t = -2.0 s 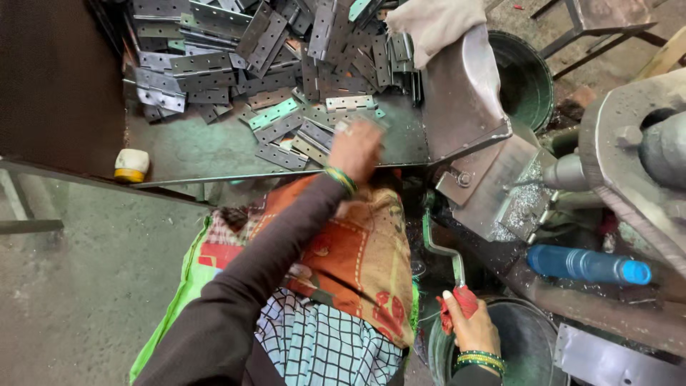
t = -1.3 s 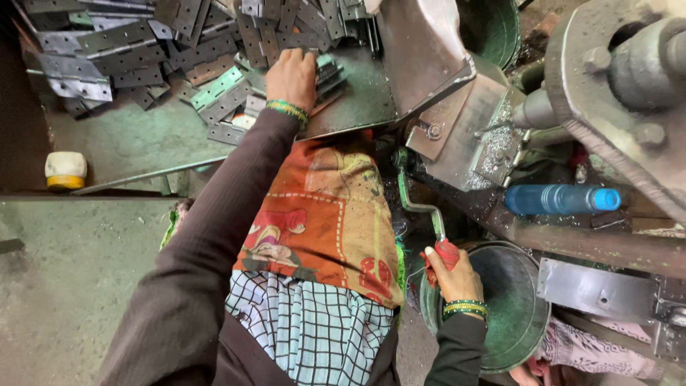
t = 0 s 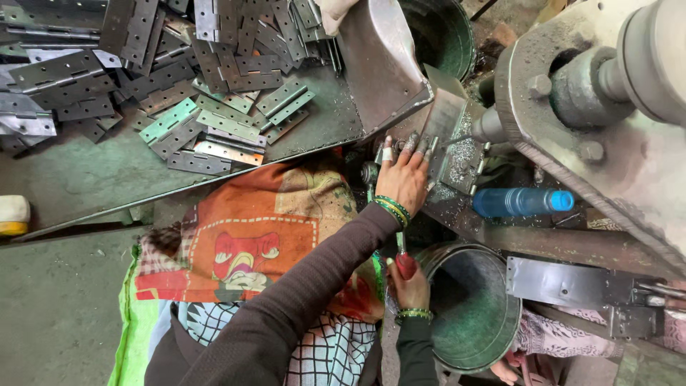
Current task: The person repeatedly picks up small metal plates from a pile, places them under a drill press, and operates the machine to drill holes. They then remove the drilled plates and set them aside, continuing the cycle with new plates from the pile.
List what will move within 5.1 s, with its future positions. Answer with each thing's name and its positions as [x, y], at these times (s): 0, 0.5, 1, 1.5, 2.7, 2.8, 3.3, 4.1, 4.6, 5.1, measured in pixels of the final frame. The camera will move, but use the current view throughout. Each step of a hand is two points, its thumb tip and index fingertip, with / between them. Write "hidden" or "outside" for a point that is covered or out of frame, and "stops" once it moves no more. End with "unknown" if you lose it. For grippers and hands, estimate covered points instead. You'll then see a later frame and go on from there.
perforated steel hinge plate: [422, 153] [417, 151] [423, 146] [427, 139] [435, 120] [434, 120] [434, 121] [434, 165] [416, 162] [415, 157]
left hand: [420, 177]/[425, 154] [418, 183]/[419, 158] [422, 171]/[422, 154] [418, 164]/[423, 147] [426, 143]/[431, 127] [424, 147]/[429, 133] [436, 152]/[435, 120] [433, 181]/[436, 161] [408, 186]/[412, 168] [410, 184]/[414, 168]
right hand: [392, 262]/[407, 259] [393, 260]/[406, 259] [406, 264]/[414, 271] [400, 264]/[403, 272] [402, 263]/[408, 272] [404, 264]/[417, 272] [395, 264]/[399, 274] [395, 262]/[399, 272] [402, 260]/[410, 270] [386, 262]/[397, 260]

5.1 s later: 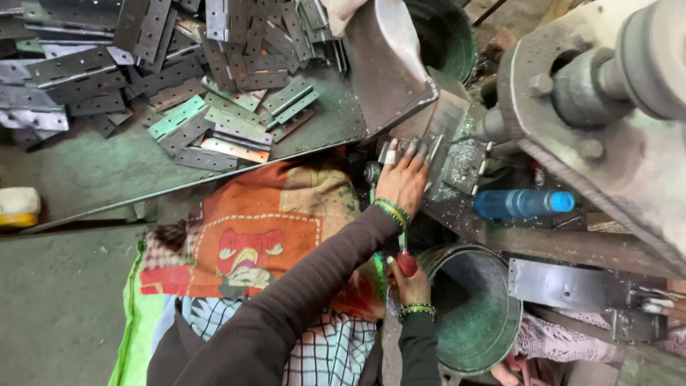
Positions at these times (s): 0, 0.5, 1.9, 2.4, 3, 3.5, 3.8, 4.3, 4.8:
perforated steel hinge plate: [424, 154] [429, 144] [431, 134] [435, 123] hidden hidden hidden hidden hidden
perforated steel hinge plate: [290, 102] [290, 102] [290, 102] [290, 102] [290, 102] [300, 93] [298, 101] [391, 147] [423, 164]
left hand: [419, 182]/[423, 166] [425, 169]/[428, 154] [420, 169]/[424, 154] [423, 164]/[426, 147] [411, 182]/[418, 164] [290, 112]/[286, 98] [293, 110]/[287, 102] [384, 178]/[411, 153] [428, 212]/[435, 181]

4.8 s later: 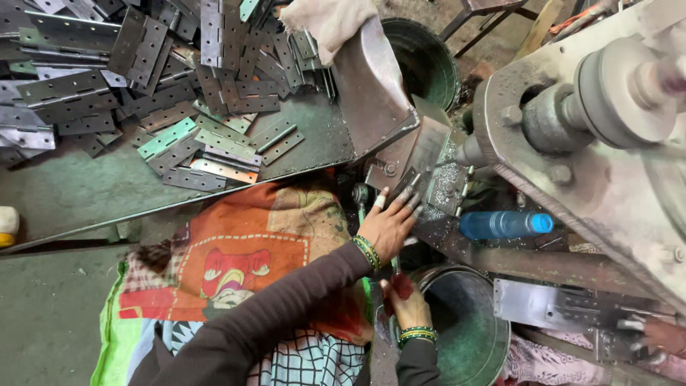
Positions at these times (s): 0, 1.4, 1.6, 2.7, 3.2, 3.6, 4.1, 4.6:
perforated steel hinge plate: [409, 188] [413, 167] [415, 160] [421, 147] [402, 199] [418, 182] [405, 192] [411, 183]
left hand: [415, 236]/[421, 204] [405, 193]/[409, 174] [407, 188]/[411, 173] [414, 170]/[418, 156] [393, 228]/[406, 212] [425, 194]/[422, 176] [411, 230]/[408, 192] [415, 217]/[424, 189]
right hand: [386, 283]/[398, 283] [374, 281]/[383, 281] [393, 285]/[396, 297] [381, 282]/[387, 288] [389, 281]/[397, 293] [389, 279]/[400, 278] [389, 280]/[391, 288] [387, 279]/[389, 291]

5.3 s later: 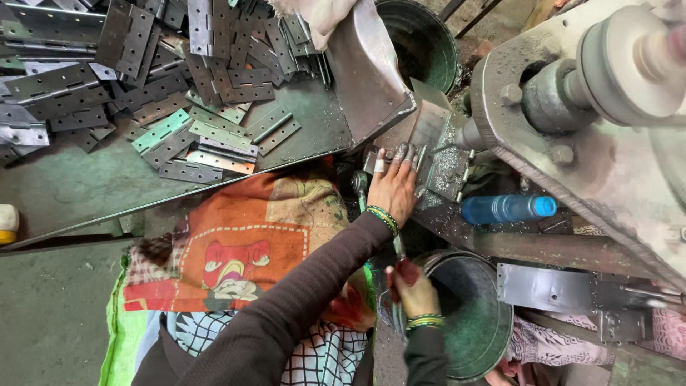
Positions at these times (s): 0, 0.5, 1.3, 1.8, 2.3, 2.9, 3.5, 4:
perforated steel hinge plate: [409, 163] [408, 163] [413, 151] [413, 155] [414, 145] stops
left hand: [413, 192]/[413, 161] [404, 193]/[408, 172] [412, 180]/[414, 161] [406, 185]/[411, 163] [407, 173]/[413, 150] [406, 179]/[410, 160] stops

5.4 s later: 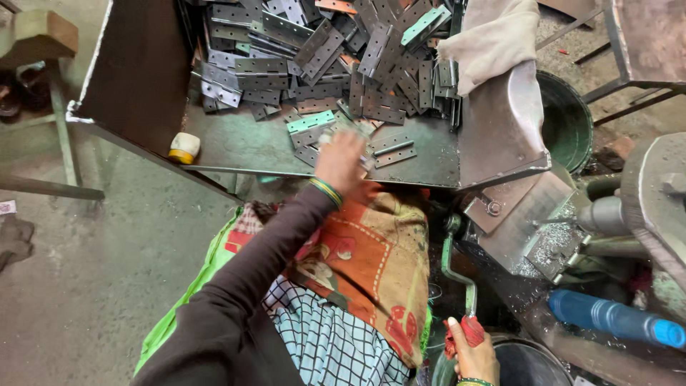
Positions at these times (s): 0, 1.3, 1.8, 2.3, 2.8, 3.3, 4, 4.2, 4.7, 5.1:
metal lever with red grip: [469, 315] [470, 322] [473, 322] [483, 321] [478, 324] [477, 321] [474, 320] [473, 322] [479, 322] [462, 319]
perforated steel hinge plate: [352, 145] [507, 236] [513, 230] [515, 229] [516, 225] [522, 219] [526, 218] [530, 211] [537, 202] [539, 201]
left hand: [363, 162]/[365, 141] [496, 241]/[506, 218] [501, 253]/[515, 229] [506, 252]/[516, 229] [508, 250]/[516, 229] [511, 242]/[518, 227] [511, 239]/[520, 222] [514, 233]/[524, 217] [524, 225]/[533, 209] [531, 214]/[544, 197]
right hand: [450, 320]/[460, 339] [451, 323]/[468, 329] [456, 321]/[467, 330] [467, 329]/[482, 344] [463, 332]/[475, 344] [460, 321]/[476, 329] [457, 325]/[466, 334] [457, 329]/[472, 339] [461, 327]/[475, 340] [446, 319]/[457, 323]

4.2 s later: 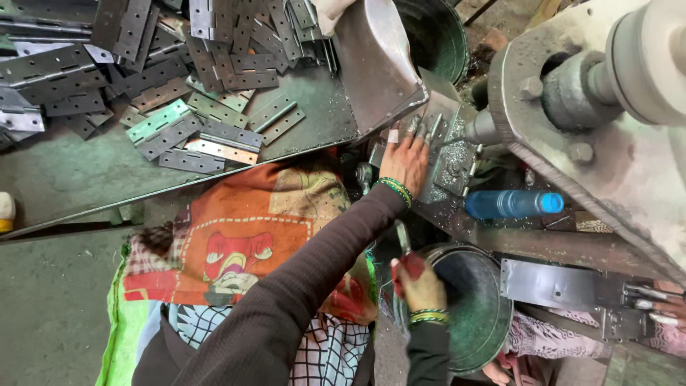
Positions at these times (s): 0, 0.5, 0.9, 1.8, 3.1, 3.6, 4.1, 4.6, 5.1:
perforated steel hinge plate: [426, 134] [430, 123] [431, 121] [432, 172] [415, 155] [419, 142] [420, 145] [423, 134] [427, 126]
left hand: [418, 161]/[422, 142] [425, 149]/[428, 130] [428, 136]/[435, 116] [428, 185]/[440, 172] [410, 184]/[416, 156] [415, 171]/[415, 161] [415, 173]/[417, 156] [416, 163]/[420, 144] [420, 161]/[424, 142]
right hand: [397, 264]/[412, 265] [399, 262]/[414, 266] [384, 260]/[396, 258] [400, 259]/[403, 265] [392, 260]/[400, 256] [384, 259]/[398, 258] [379, 259]/[395, 258] [387, 259]/[400, 260] [400, 259]/[416, 263]

